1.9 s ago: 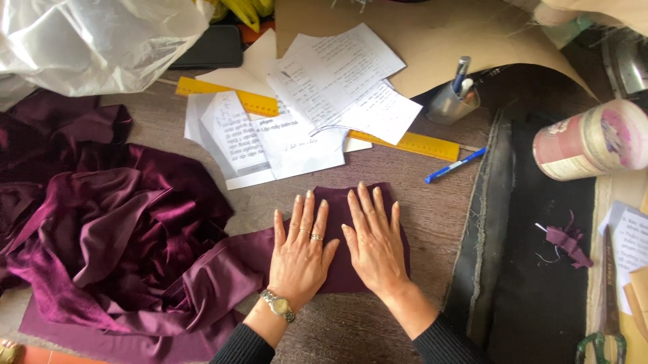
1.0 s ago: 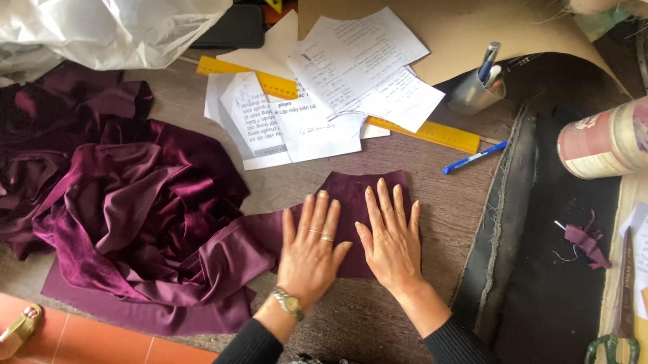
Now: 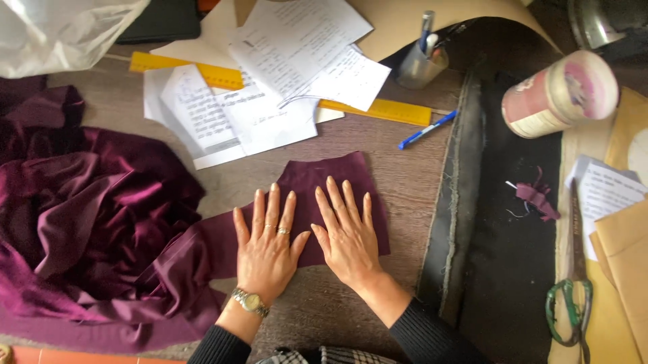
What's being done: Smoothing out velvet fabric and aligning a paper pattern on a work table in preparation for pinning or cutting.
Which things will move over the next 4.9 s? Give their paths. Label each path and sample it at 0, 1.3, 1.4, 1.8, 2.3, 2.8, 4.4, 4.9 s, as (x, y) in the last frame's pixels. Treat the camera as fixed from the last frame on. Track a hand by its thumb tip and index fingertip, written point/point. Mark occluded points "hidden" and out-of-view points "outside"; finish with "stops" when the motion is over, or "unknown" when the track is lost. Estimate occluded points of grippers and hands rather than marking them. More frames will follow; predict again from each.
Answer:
purple velvet fabric: (137, 238) (155, 223) (157, 220) (155, 217) (128, 231) (110, 217) (314, 210) (314, 210)
left hand: (310, 233)/(294, 193) (355, 203)/(348, 162) (355, 203)/(348, 162) (356, 203)/(347, 162) (349, 206)/(334, 164) (314, 211)/(286, 169) unknown
right hand: (312, 226)/(316, 190) (358, 161)/(365, 163) (357, 163)/(364, 164) (355, 165)/(362, 166) (354, 154)/(358, 153) (327, 195)/(333, 155) (438, 216)/(427, 215) (509, 261)/(506, 251)

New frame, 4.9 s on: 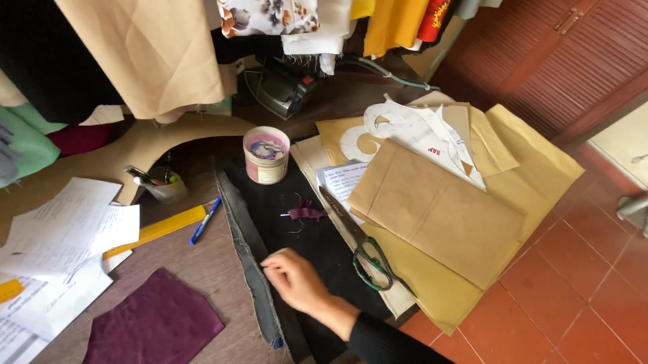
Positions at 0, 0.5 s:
right hand: (268, 271)/(263, 266) (311, 290)/(305, 286)

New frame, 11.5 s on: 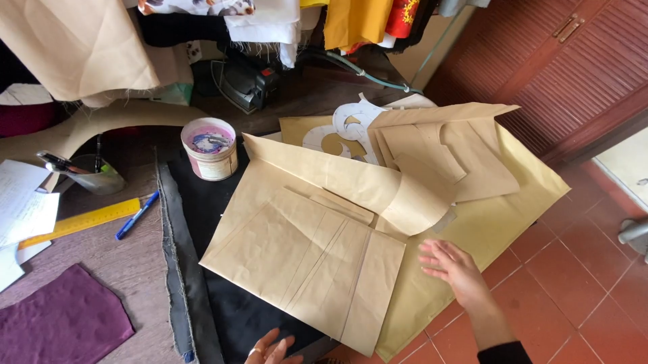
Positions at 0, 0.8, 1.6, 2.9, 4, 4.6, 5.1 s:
brown paper sewing pattern: (314, 243) (315, 238) (163, 247) outside outside outside outside
right hand: (431, 247)/(423, 243) (408, 247)/(403, 243) (354, 202)/(346, 201) outside outside outside outside

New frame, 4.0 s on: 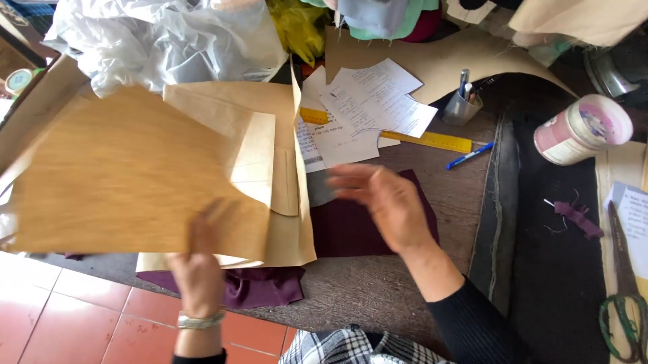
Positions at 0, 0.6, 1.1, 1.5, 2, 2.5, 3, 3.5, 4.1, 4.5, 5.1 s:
brown paper sewing pattern: (192, 177) (204, 182) (236, 183) (258, 196) (256, 193) (263, 184) (269, 181) (267, 171) (269, 171) (264, 169) (264, 175)
left hand: (202, 219)/(210, 207) outside (350, 283)/(341, 223) (311, 296)/(316, 288) (220, 281)/(221, 281) (185, 248)/(194, 257) (214, 243)/(211, 262) (210, 235)/(203, 226) (212, 234)/(212, 244) (213, 232)/(209, 248) (206, 238)/(201, 242)
right hand: (365, 185)/(335, 180) (270, 234)/(262, 207) (362, 197)/(345, 202) (442, 202)/(405, 215) (429, 234)/(421, 236) (438, 225)/(434, 231) (436, 229)/(438, 235) (439, 225)/(445, 231) (433, 219)/(437, 226) stops

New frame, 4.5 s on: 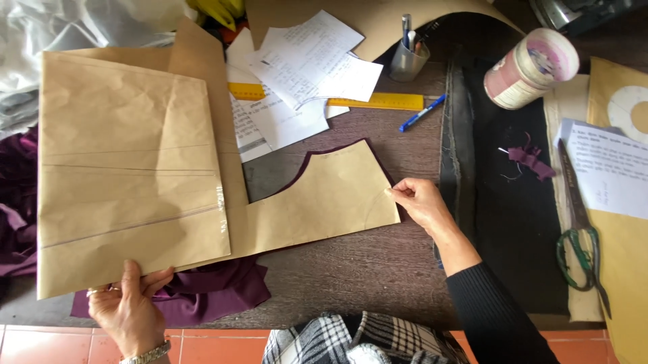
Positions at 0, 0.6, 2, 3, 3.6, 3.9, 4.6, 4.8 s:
brown paper sewing pattern: (182, 172) (185, 178) (191, 185) (191, 175) (194, 174) (194, 175) (203, 172) (204, 174)
left hand: (132, 259)/(132, 278) (127, 266)/(124, 271) (126, 279)/(118, 292) (291, 258)/(312, 207) (290, 253)/(309, 213) stops

